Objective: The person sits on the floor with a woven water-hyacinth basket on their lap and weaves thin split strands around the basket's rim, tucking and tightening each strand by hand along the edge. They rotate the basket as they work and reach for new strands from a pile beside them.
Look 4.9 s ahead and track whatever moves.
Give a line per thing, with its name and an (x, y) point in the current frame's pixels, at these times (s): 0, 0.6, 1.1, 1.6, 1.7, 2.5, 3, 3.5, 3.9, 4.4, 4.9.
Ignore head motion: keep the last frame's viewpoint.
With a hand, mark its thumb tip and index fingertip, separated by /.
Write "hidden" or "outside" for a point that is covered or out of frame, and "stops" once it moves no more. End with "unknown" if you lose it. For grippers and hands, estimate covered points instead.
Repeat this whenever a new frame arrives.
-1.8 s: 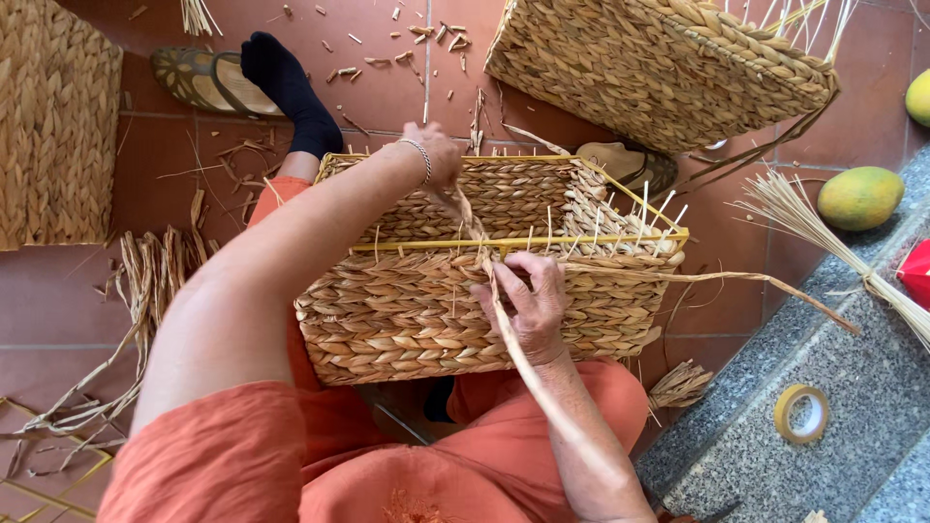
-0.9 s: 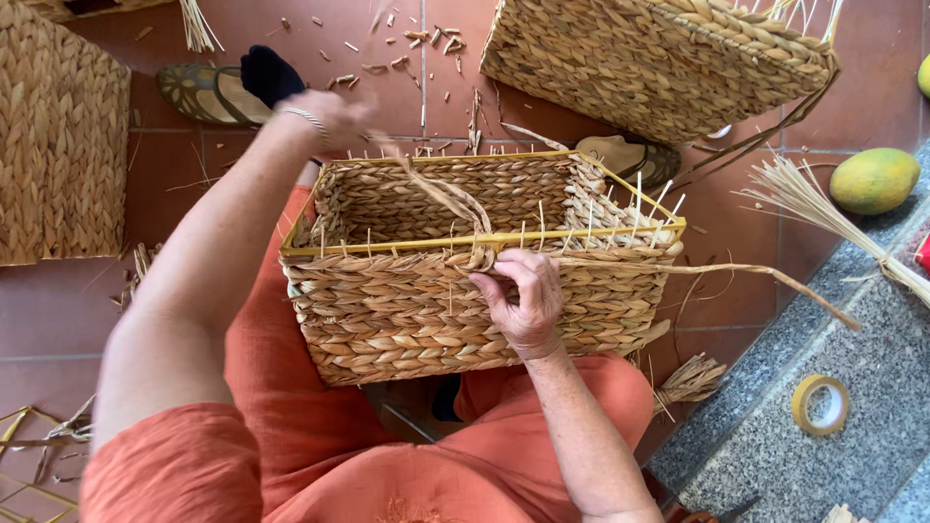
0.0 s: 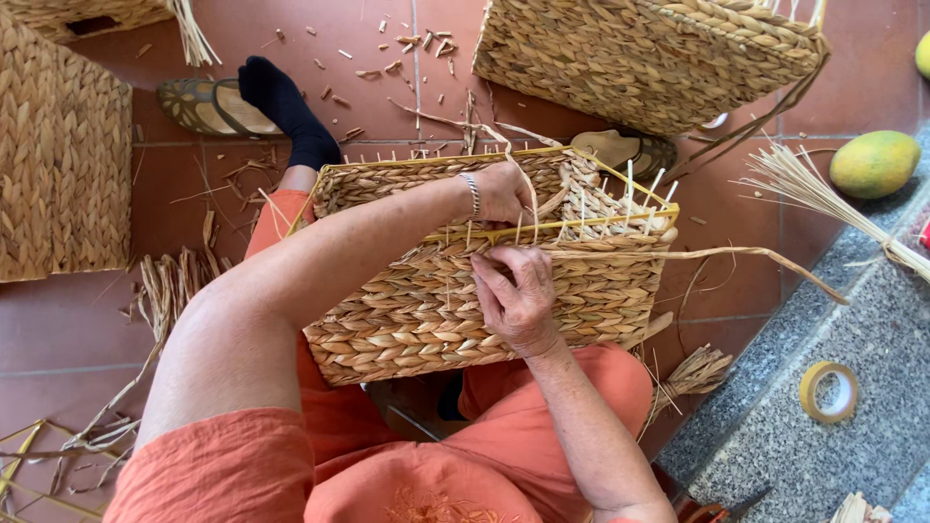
rectangular woven basket with yellow wire rim: (480, 269) (477, 268) (458, 269) (467, 270) (471, 268) (488, 266) (463, 262) (457, 255) (434, 239) (446, 249) (442, 245)
long dried water-hyacinth strand: (523, 189) (528, 185) (533, 174) (513, 196) (519, 207) (567, 279) (641, 208) (582, 221) (558, 270) (556, 270) (531, 259)
left hand: (529, 225)/(524, 223) (510, 237)/(513, 227) (503, 196)/(498, 194) (490, 202)/(489, 178) (502, 229)/(510, 217) (372, 224)/(364, 208) (307, 236)/(268, 206) (322, 275)/(288, 248) (286, 187)/(260, 169) (319, 202)/(286, 166) (487, 219)/(488, 201)
right hand: (477, 270)/(475, 257) (554, 245)/(559, 238) (620, 247)/(644, 226) (540, 241)/(552, 225) (518, 246)/(523, 226) (633, 277)/(605, 307) (788, 228)/(778, 222) (638, 232)/(665, 207) (611, 299)/(627, 285) (596, 297)/(619, 289) (532, 260)/(540, 258)

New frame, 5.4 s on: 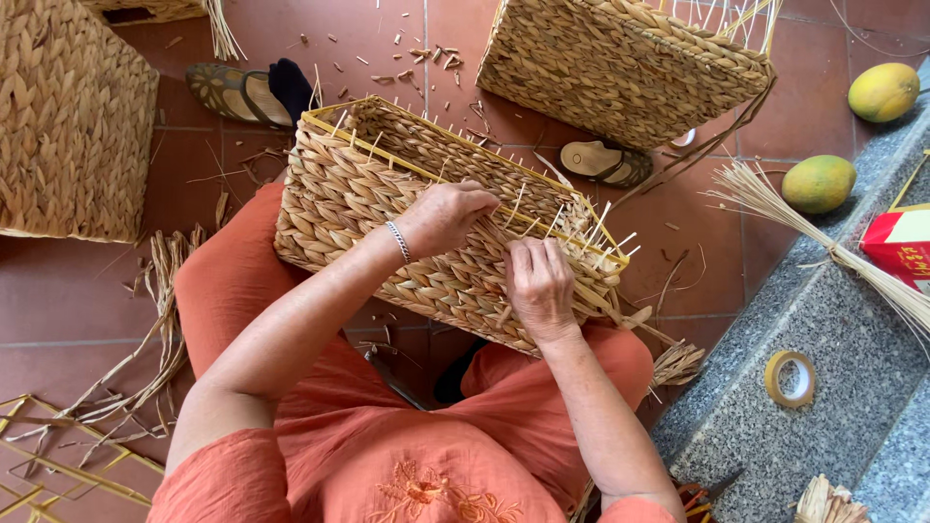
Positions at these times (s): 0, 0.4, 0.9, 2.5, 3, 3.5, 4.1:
left hand: (474, 212)/(495, 202) (476, 213)/(499, 202) (471, 221)/(504, 200) (190, 30)/(211, 49) (192, 71)/(212, 89) (145, 147)/(161, 158) (291, 287)/(277, 297)
right hand: (510, 251)/(512, 243) (512, 251)/(513, 250) (505, 250)/(506, 247) (390, 381)/(388, 329) (303, 426)/(292, 392) (279, 457)/(267, 412) (337, 395)/(347, 405)

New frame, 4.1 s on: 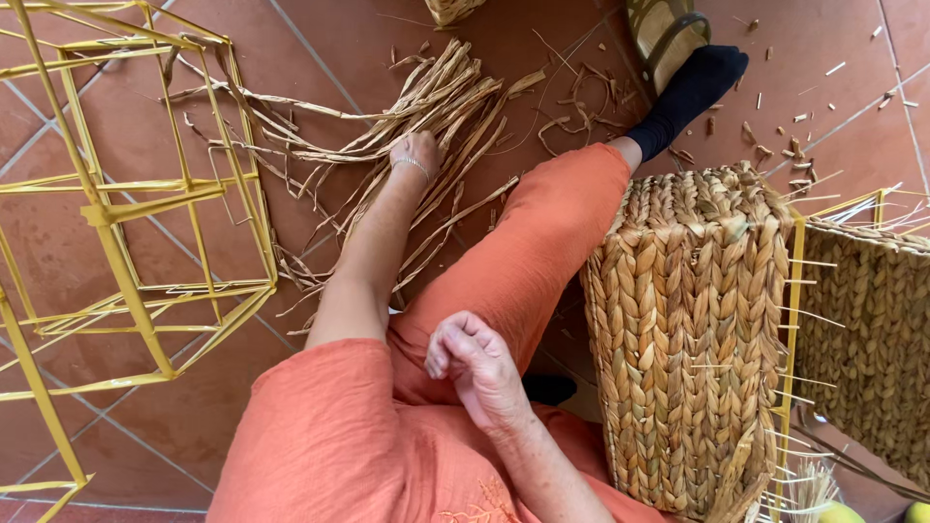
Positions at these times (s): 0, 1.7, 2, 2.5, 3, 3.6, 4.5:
rectangular woven basket with yellow wire rim: (695, 341) (683, 337) (679, 330) (673, 323) (654, 304) (660, 302) (678, 324)
long dried water-hyacinth strand: (429, 138) hidden (696, 374) (677, 344) (663, 442) (712, 454) (717, 468)
left hand: (449, 151)/(428, 142) (685, 328)/(722, 319) (667, 316)/(680, 315) (631, 339)/(650, 339) (659, 312)/(679, 316) (663, 313)/(693, 319) (630, 342)/(672, 343)
right hand: (453, 331)/(450, 344) outside (698, 407)/(712, 407) (669, 340)/(679, 354) (652, 339)/(667, 348) (657, 404)/(670, 416) (697, 389)/(710, 385)

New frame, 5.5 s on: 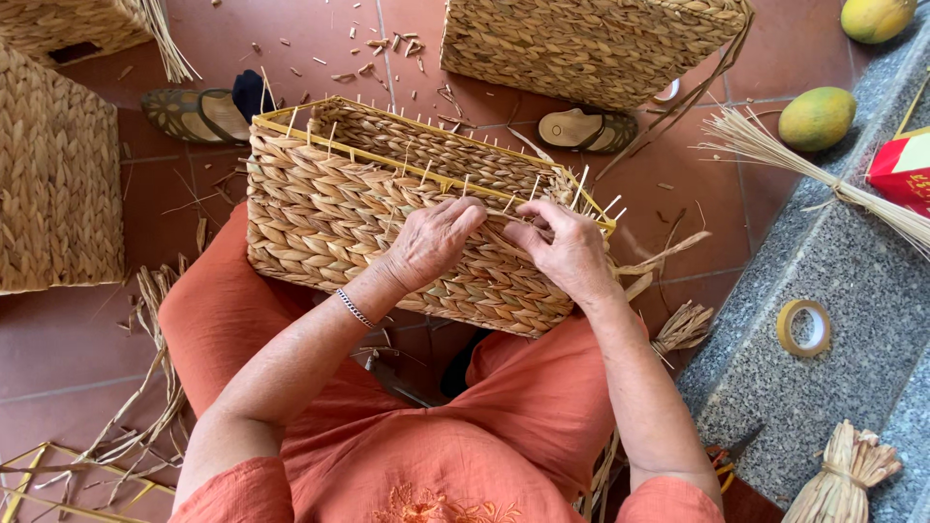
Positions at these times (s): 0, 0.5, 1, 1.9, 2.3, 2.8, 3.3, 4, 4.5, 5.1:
left hand: (462, 228)/(477, 217) (476, 197)/(479, 181) (482, 203)/(499, 190) (498, 232)/(502, 197) (475, 227)/(483, 219) (487, 196)/(493, 181) (476, 206)/(496, 185) (483, 228)/(513, 206) (507, 222)/(512, 204) (505, 196)/(515, 187)
right hand: (506, 232)/(521, 214) (506, 225)/(528, 227) (535, 249)/(544, 244) (522, 198)/(524, 187) (512, 204)/(539, 198) (579, 247)/(599, 248) (672, 235)/(689, 234) (542, 226)/(550, 222) (535, 219)/(560, 212) (552, 232)/(568, 239)

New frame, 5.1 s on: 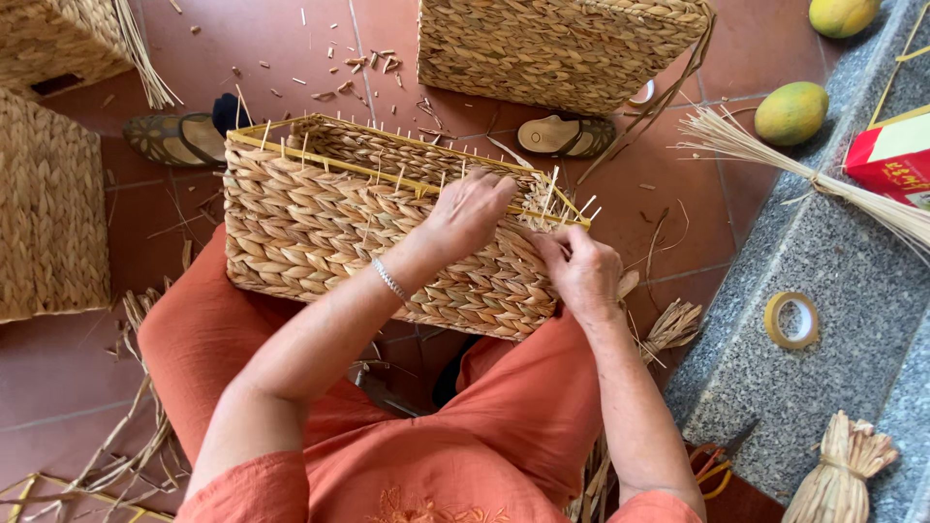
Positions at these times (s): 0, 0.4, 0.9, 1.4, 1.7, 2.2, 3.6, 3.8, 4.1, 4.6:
long pale water-hyacinth strand: hidden hidden hidden hidden hidden (255, 350) hidden (767, 297) (590, 249) (598, 247)
left hand: (488, 204)/(498, 195) (510, 208)/(506, 198) (401, 5)/(412, 29) (237, 32)/(261, 53) (139, 256)/(159, 263) (252, 281)/(259, 291) (414, 336)/(415, 307) (456, 244)/(462, 210) (475, 219)/(477, 211) (465, 255)/(469, 245)
right hand: (536, 237)/(553, 243) (580, 233)/(597, 247) (449, 288)/(464, 274) (338, 272)/(320, 250) (466, 150)/(462, 142) (426, 209)/(421, 200) unknown

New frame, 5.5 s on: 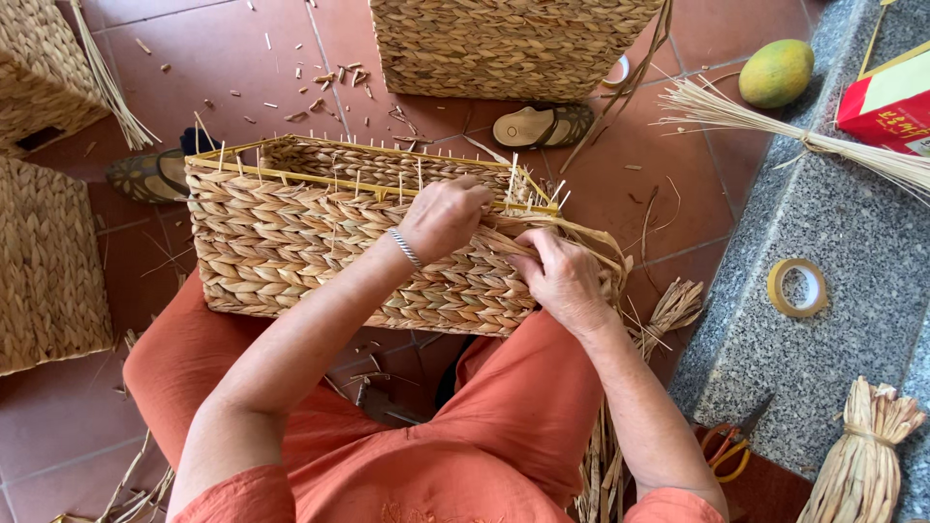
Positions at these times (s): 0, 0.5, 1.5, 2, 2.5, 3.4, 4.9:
long pale water-hyacinth strand: (581, 232) (602, 250) (605, 265) (545, 243) (561, 245) (565, 245) (527, 243)
left hand: (479, 206)/(486, 202) (495, 242)/(485, 216) (464, 237)/(469, 227) (469, 207)/(478, 191) (468, 208)/(471, 201) (476, 216)/(499, 204) (489, 208)/(497, 189)
right hand: (514, 257)/(523, 243) (516, 208)/(521, 201) (502, 220)/(531, 222) (546, 249)/(567, 251) (588, 260)/(600, 261) (517, 259)/(516, 242) (526, 239)/(536, 239)

